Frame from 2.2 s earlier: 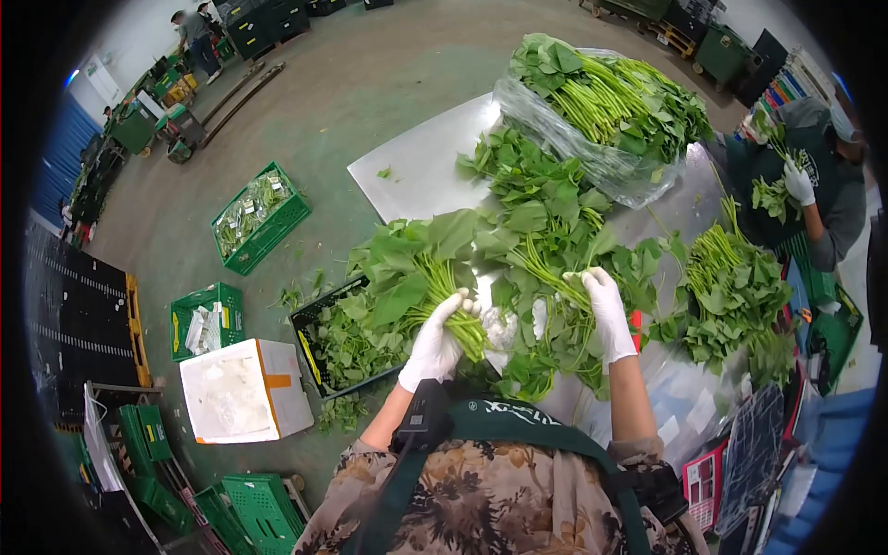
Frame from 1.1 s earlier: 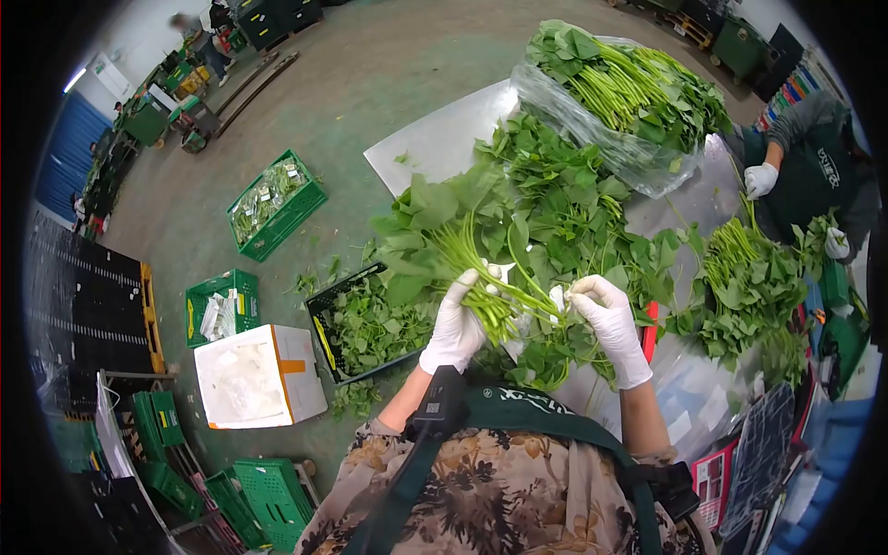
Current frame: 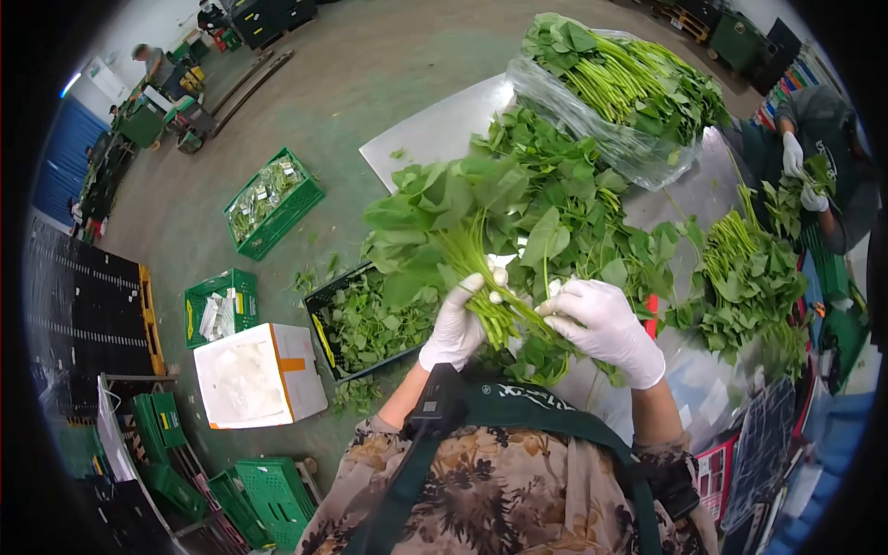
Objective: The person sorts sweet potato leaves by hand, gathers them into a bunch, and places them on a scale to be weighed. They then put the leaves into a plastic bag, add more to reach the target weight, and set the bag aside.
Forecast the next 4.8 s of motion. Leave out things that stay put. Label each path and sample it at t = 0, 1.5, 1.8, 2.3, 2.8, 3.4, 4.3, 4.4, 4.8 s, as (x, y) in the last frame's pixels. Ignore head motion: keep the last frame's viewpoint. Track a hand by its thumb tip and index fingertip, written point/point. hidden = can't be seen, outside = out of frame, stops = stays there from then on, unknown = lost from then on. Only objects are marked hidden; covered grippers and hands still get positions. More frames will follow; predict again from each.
bunch of sweet potato leaves: (455, 243) (465, 246) (459, 241) (438, 237) (441, 237) (442, 239) (449, 242) (448, 246) (473, 264)
sweet potato leaf sprigs: (502, 289) (493, 265) (495, 270) (494, 278) (493, 282) (493, 282) (494, 230) (544, 198) (497, 234)
left hand: (479, 276)/(488, 267) (489, 277)/(499, 264) (479, 268)/(490, 260) (455, 259)/(466, 253) (460, 264)/(472, 255) (456, 261)/(468, 257) (480, 269)/(493, 262) (481, 268)/(493, 261) (518, 292)/(528, 284)
right hand: (554, 323)/(552, 312) (537, 301)/(539, 291) (552, 302)/(552, 292) (577, 296)/(568, 285) (566, 309)/(565, 317) (538, 332)/(535, 313) (567, 303)/(563, 276) (615, 278)/(599, 255) (544, 309)/(540, 276)

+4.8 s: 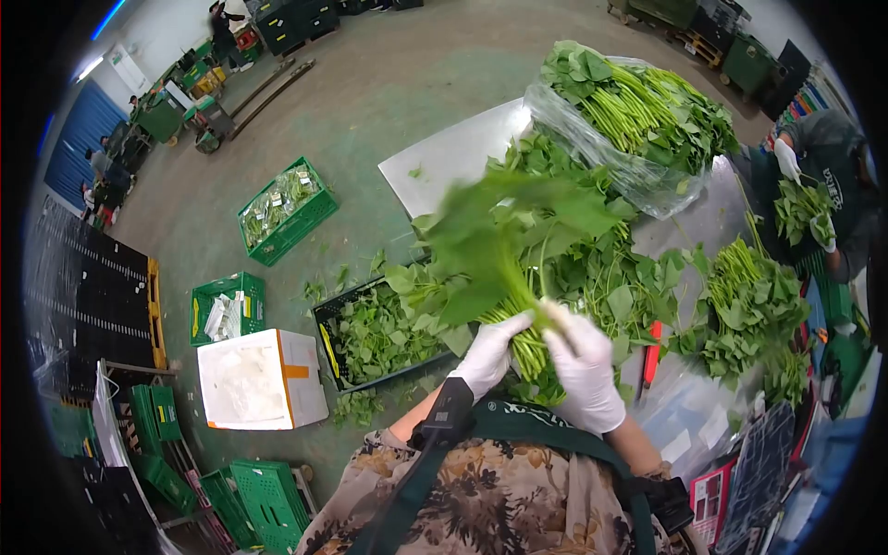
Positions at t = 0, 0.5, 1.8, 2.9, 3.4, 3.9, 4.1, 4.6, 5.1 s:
bunch of sweet potato leaves: (486, 284) (490, 270) (496, 277) (452, 280) (461, 268) (478, 260) (479, 261) (461, 260) (456, 264)
left hand: (528, 313)/(537, 306) (525, 325)/(533, 311) (529, 319)/(536, 309) (478, 305)/(485, 301) (489, 301)/(495, 295) (508, 292)/(519, 286) (504, 289)/(517, 284) (482, 278)/(496, 272) (488, 288)/(497, 283)
right hand: (551, 330)/(550, 298) (543, 341)/(545, 308) (545, 341)/(545, 311) (589, 297)/(597, 294) (631, 270)/(622, 276) (565, 316)/(560, 301) (563, 321)/(563, 312) (597, 303)/(609, 282) (603, 301)/(587, 306)

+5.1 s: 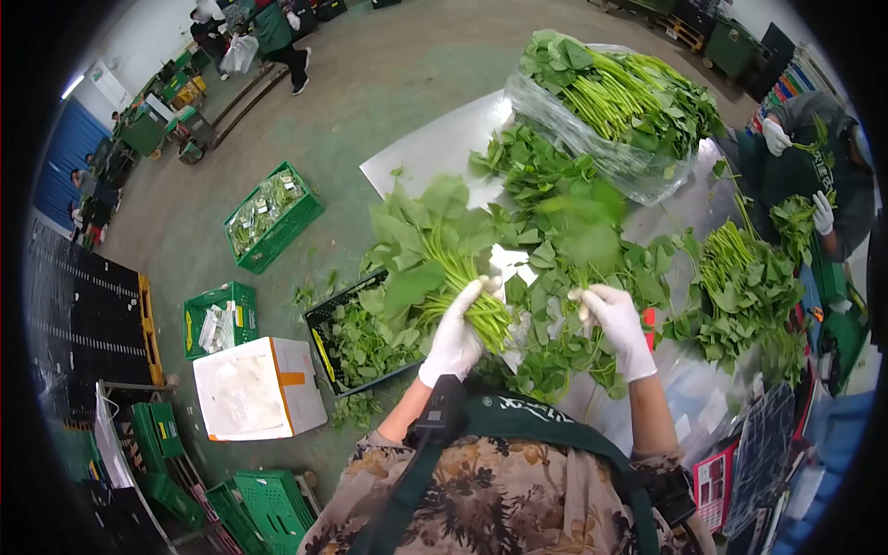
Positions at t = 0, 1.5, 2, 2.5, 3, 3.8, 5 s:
bunch of sweet potato leaves: (441, 264) (483, 277) (476, 281) (469, 271) (412, 266) (412, 284) (442, 277)
left hand: (475, 286)/(485, 280) (516, 313)/(528, 308) (502, 306)/(516, 300) (495, 297)/(510, 293) (438, 288)/(450, 285) (458, 291)/(471, 297) (465, 304)/(473, 301)
right hand: (593, 293)/(577, 298) (536, 333)/(543, 303) (611, 277)/(593, 263) (627, 324)/(613, 340) (571, 293)/(583, 270) (598, 288)/(598, 266) (595, 297)/(592, 296)

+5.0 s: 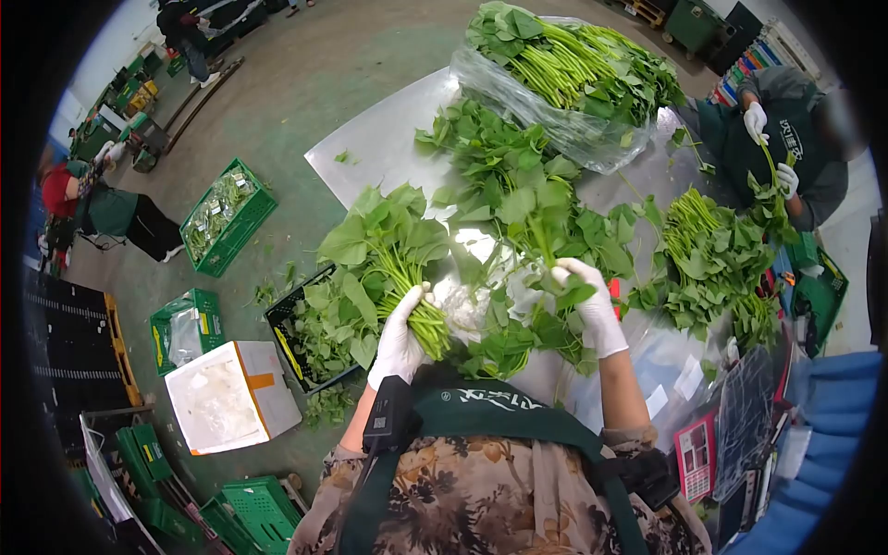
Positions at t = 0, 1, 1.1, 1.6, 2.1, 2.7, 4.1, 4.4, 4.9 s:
bunch of sweet potato leaves: (388, 264) (380, 260) (386, 255) (409, 261) (412, 260) (414, 256) (345, 254) (365, 252) (374, 255)
sweet potato leaf sprig: (538, 229) (523, 219) (528, 215) (461, 227) (427, 258) hidden hidden hidden hidden
sweet potato leaf sprig: hidden hidden hidden hidden hidden hidden (522, 192) (513, 192) (397, 254)
left hand: (415, 289)/(424, 285) (412, 288)/(422, 283) (417, 287)/(429, 282) (439, 283)/(455, 277) (437, 288)/(457, 280) (434, 291)/(453, 280) (375, 288)/(385, 276) (395, 283)/(408, 271) (398, 281)/(417, 268)
right hand: (553, 272)/(550, 270) (536, 257)/(542, 260) (541, 255)/(546, 257) (499, 285)/(513, 275) (474, 311)/(493, 304) (476, 314)/(488, 310) (541, 231)/(537, 226) (528, 254)/(530, 243) (486, 298)/(491, 290)

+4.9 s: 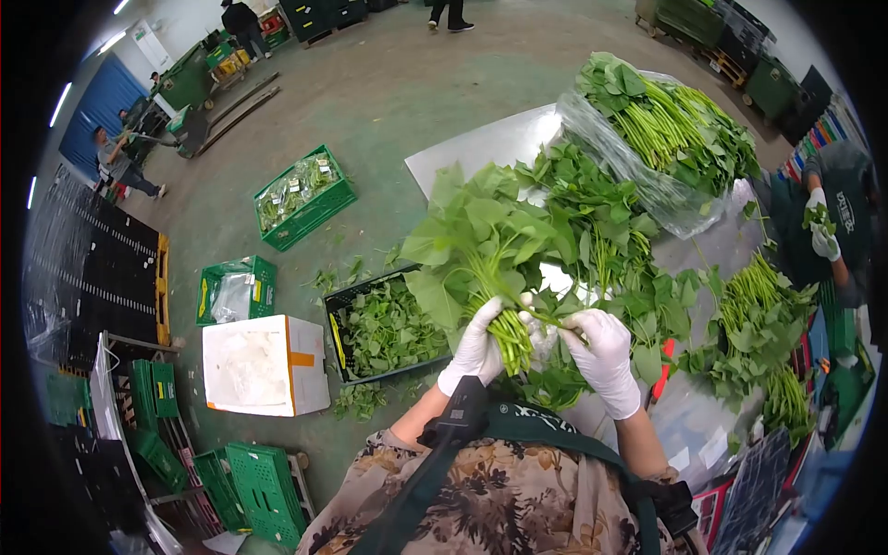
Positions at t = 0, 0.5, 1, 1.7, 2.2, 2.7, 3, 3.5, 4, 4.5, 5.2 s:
bunch of sweet potato leaves: (479, 271) (479, 267) (475, 266) (493, 289) (503, 284) (495, 288) (528, 278) (627, 347) (676, 417) (711, 395) (694, 382)
sweet potato leaf sprig: (497, 275) (503, 286) (557, 248) (528, 262) hidden hidden hidden hidden hidden hidden hidden
left hand: (496, 299)/(514, 292) (493, 298)/(510, 296) (504, 300)/(516, 292) (532, 324)/(538, 313) (535, 327)/(543, 320) (535, 333)/(538, 319) (543, 337)/(551, 330) (609, 412)/(610, 406) (693, 406)/(659, 456) (725, 314)/(733, 274) (675, 332)/(675, 325)
right hand: (567, 331)/(574, 325) (585, 326)/(588, 302) (578, 327)/(577, 320) (546, 330)/(547, 323) (549, 331)/(553, 321) (547, 339)/(542, 323) (550, 394)/(538, 353) (607, 390)/(598, 356) (660, 432)/(686, 406) (710, 408)/(741, 378) (687, 394)/(716, 364)

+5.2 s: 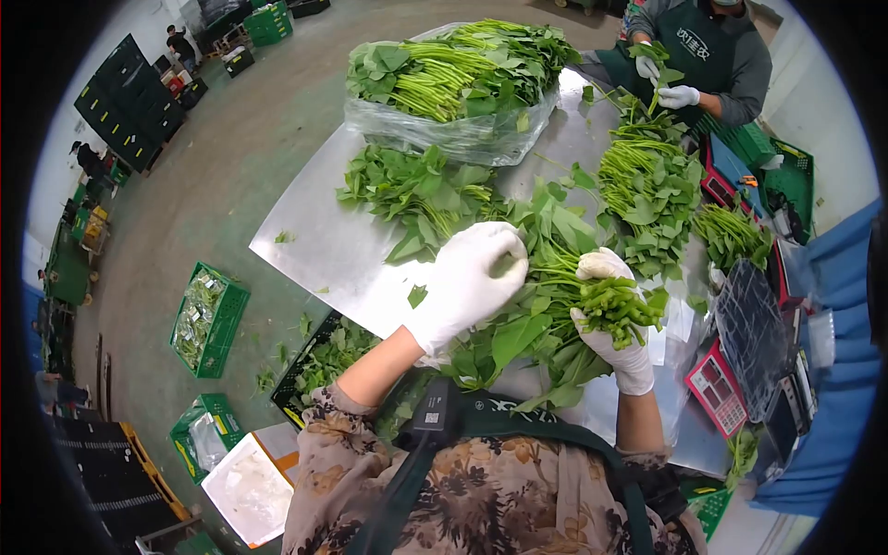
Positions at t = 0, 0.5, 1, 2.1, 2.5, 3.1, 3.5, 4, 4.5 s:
bunch of sweet potato leaves: (569, 302) (646, 330) (780, 410) (756, 345) stops
clear plastic bag: (597, 409) (597, 409) (597, 409) (597, 409) (597, 409) (597, 409) (672, 347) (661, 331) (654, 331)
left hand: (520, 266)/(518, 259) (555, 232)/(550, 216) (723, 354)/(746, 341) (729, 387)/(742, 380) (722, 396)/(739, 383) (712, 329)/(713, 320) (666, 332)/(667, 324) stops
right hand: (574, 315)/(586, 269) (678, 333)/(691, 304) (807, 416)/(818, 406) (744, 340)/(754, 316) (741, 343)/(759, 308) (763, 333)/(768, 311) (760, 296)/(764, 274) (740, 225)/(744, 205) (727, 231)/(732, 220)

